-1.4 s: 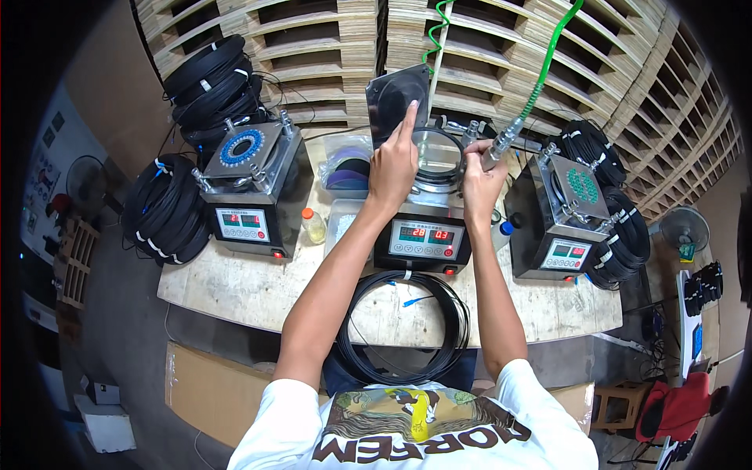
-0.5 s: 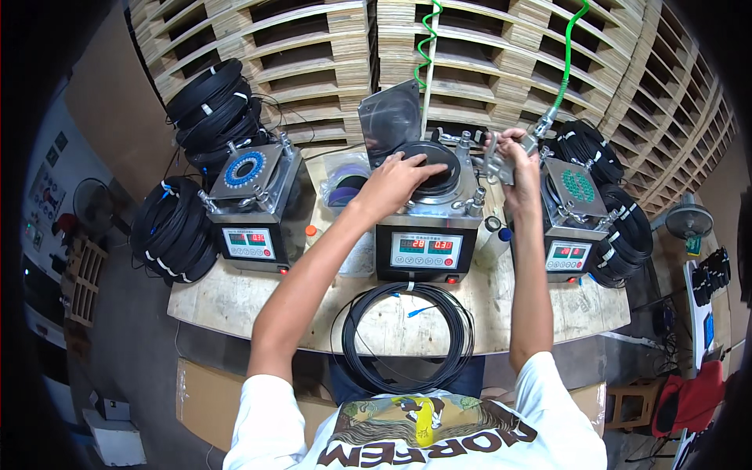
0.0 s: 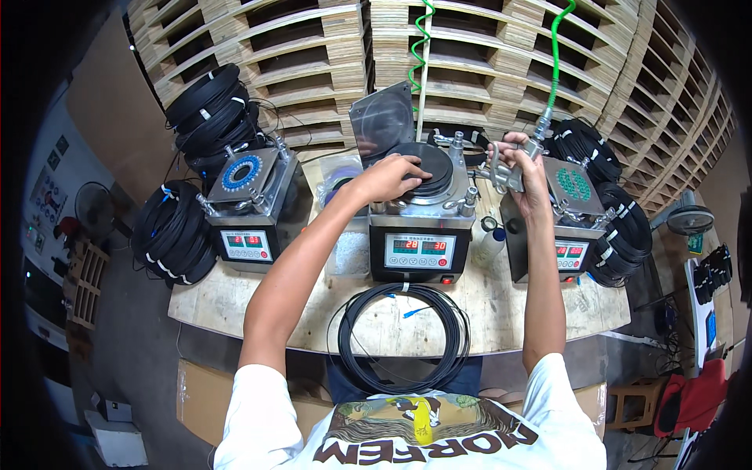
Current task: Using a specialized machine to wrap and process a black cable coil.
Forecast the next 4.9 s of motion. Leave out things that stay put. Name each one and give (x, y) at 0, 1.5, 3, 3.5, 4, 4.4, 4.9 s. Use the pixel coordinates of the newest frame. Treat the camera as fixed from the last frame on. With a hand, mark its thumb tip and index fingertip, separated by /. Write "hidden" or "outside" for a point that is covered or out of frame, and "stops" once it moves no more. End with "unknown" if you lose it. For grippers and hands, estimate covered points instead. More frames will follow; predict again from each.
metal spray gun on green hose: (519, 161) (438, 104) stops
plastic bottle with blue cap: (491, 246) (491, 246) (438, 160) (418, 142) (425, 161) (448, 142) (484, 171)
left hand: (418, 183)/(426, 176) (372, 150)/(360, 162) (380, 149)/(364, 165) (381, 150)/(368, 164) (379, 148)/(361, 164) stops
right hand: (510, 149)/(507, 137) (474, 144)/(472, 140) (464, 165)/(449, 145) (441, 145)/(433, 129) (450, 161)/(440, 148) (469, 149)/(460, 131) (477, 184)/(483, 165)

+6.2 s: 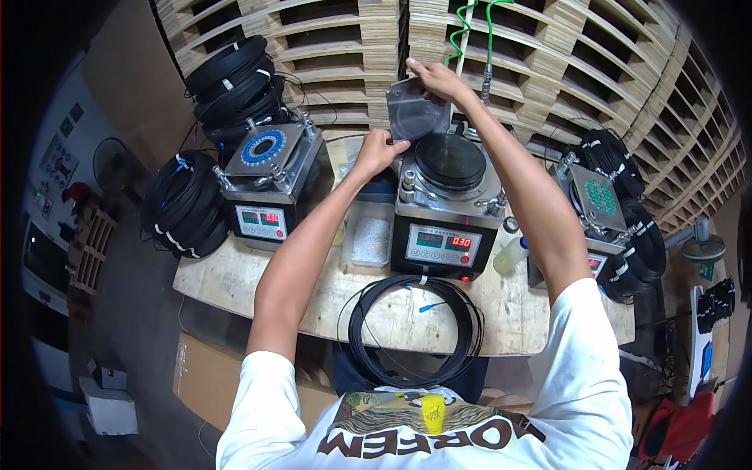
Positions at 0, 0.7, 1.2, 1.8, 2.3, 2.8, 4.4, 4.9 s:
square metal fixture plate with green ring: (418, 109) (454, 126) (452, 155) stops
black cable coil with blue connectors: (415, 333) (415, 333) (415, 333) (415, 333) (414, 333) (410, 332) (237, 194) (228, 195)
left hand: (402, 147)/(392, 148) (418, 122)/(415, 107) (417, 149)/(409, 134) (392, 163)/(380, 145) (376, 296)/(367, 279) (371, 295)/(364, 280) (234, 155)/(241, 148) (218, 116)/(231, 101)
right hand: (405, 60)/(414, 82) (486, 125)/(492, 109) (480, 156)/(485, 143) (492, 167)/(497, 159) (451, 311)/(465, 292) (444, 300)/(452, 280) (301, 151)/(307, 146) (310, 114)/(306, 105)

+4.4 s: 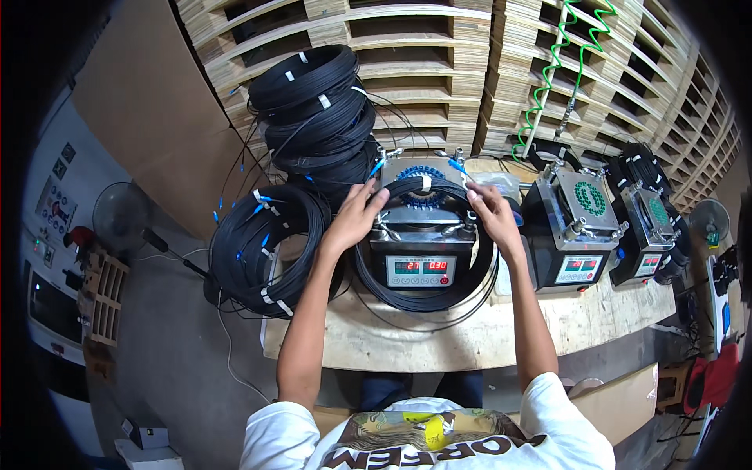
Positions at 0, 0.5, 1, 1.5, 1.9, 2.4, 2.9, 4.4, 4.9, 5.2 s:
left hand: (381, 191)/(371, 180) (347, 138)/(361, 121) (399, 154)/(398, 150) (401, 164)/(397, 157) (403, 163)/(399, 157) (405, 165)/(403, 152) (410, 163)/(404, 154) (410, 167)/(398, 170) stops
right hand: (474, 190)/(468, 182) (478, 150)/(470, 139) (448, 163)/(444, 159) (446, 162)/(449, 161) (447, 162)/(448, 159) (445, 164)/(449, 159) (445, 163)/(448, 158) (445, 167)/(446, 162) (449, 168)/(453, 163) (450, 170)/(451, 164)

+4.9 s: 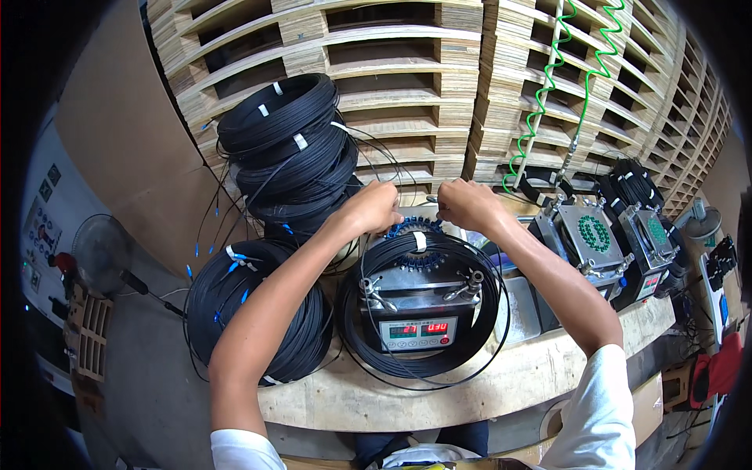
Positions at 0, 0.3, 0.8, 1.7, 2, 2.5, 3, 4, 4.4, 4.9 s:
left hand: (399, 218)/(386, 220) (398, 218)/(386, 222) (399, 219)/(386, 222) (397, 219)/(387, 220) (399, 222)/(387, 220) (395, 221)/(388, 222) (397, 221)/(387, 222) (406, 192)/(405, 203) (408, 194)/(407, 205) (403, 176)/(407, 194)
right hand: (444, 217)/(449, 211) (446, 220)/(447, 212) (448, 216)/(444, 208) (447, 217)/(443, 213) (435, 222)/(433, 218) (437, 230)/(441, 219) (432, 224)/(443, 219) (456, 182)/(458, 188) (458, 176)/(450, 186) (464, 187)/(458, 175)

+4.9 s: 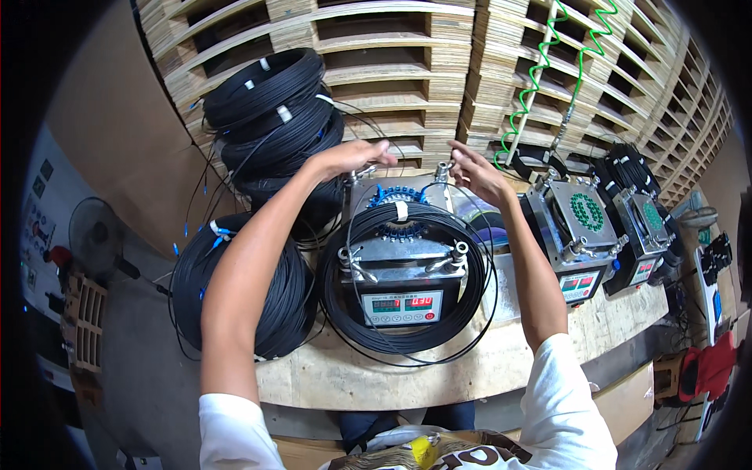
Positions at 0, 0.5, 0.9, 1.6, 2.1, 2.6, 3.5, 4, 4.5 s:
metal clamp post with lever: (354, 177) (360, 169) (368, 167) (354, 173) stops
left hand: (392, 146)/(396, 165) (354, 145)/(352, 146) (349, 153)/(341, 151) (349, 160)/(333, 138) (345, 271)/(360, 245) (354, 269)/(347, 260) (335, 267)/(333, 265) stops
right hand: (455, 159)/(449, 147) (440, 184)/(460, 150) (447, 186)/(466, 157) (440, 182)/(459, 153) (491, 186)/(500, 158) (451, 274)/(444, 252) (446, 281)/(450, 263) (479, 256)/(479, 257) (474, 262)/(483, 253)

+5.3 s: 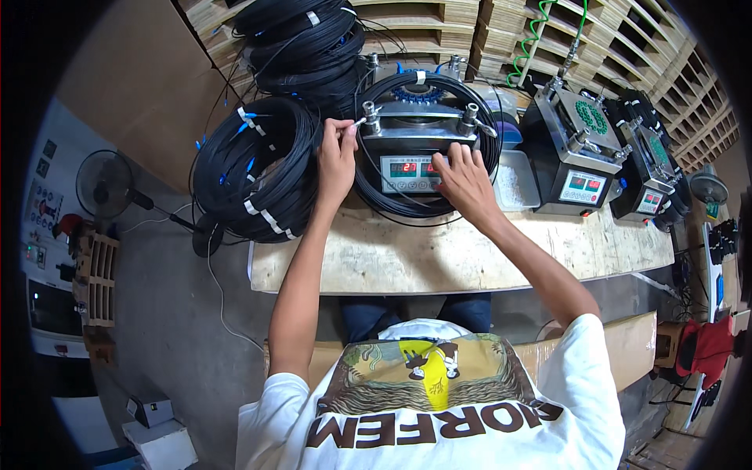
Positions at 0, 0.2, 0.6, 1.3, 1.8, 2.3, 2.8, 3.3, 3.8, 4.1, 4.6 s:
left hand: (353, 126)/(352, 128) (355, 129)/(353, 129) (359, 129)/(351, 128) (352, 159)/(344, 143) (361, 141)/(341, 109) (347, 114)/(342, 114) (367, 56)/(360, 67) (368, 61)/(362, 66) (369, 62)/(367, 64) (364, 51)/(359, 66) (371, 48)/(358, 67)
right hand: (443, 178)/(441, 159) (445, 172)/(438, 158) (441, 173)/(435, 161) (483, 167)/(501, 146) (489, 140)/(499, 134) (495, 113)/(504, 119) (462, 60)/(462, 70) (461, 60)/(466, 73) (469, 58)/(462, 69) (512, 66)/(491, 72) (474, 55)/(469, 56)

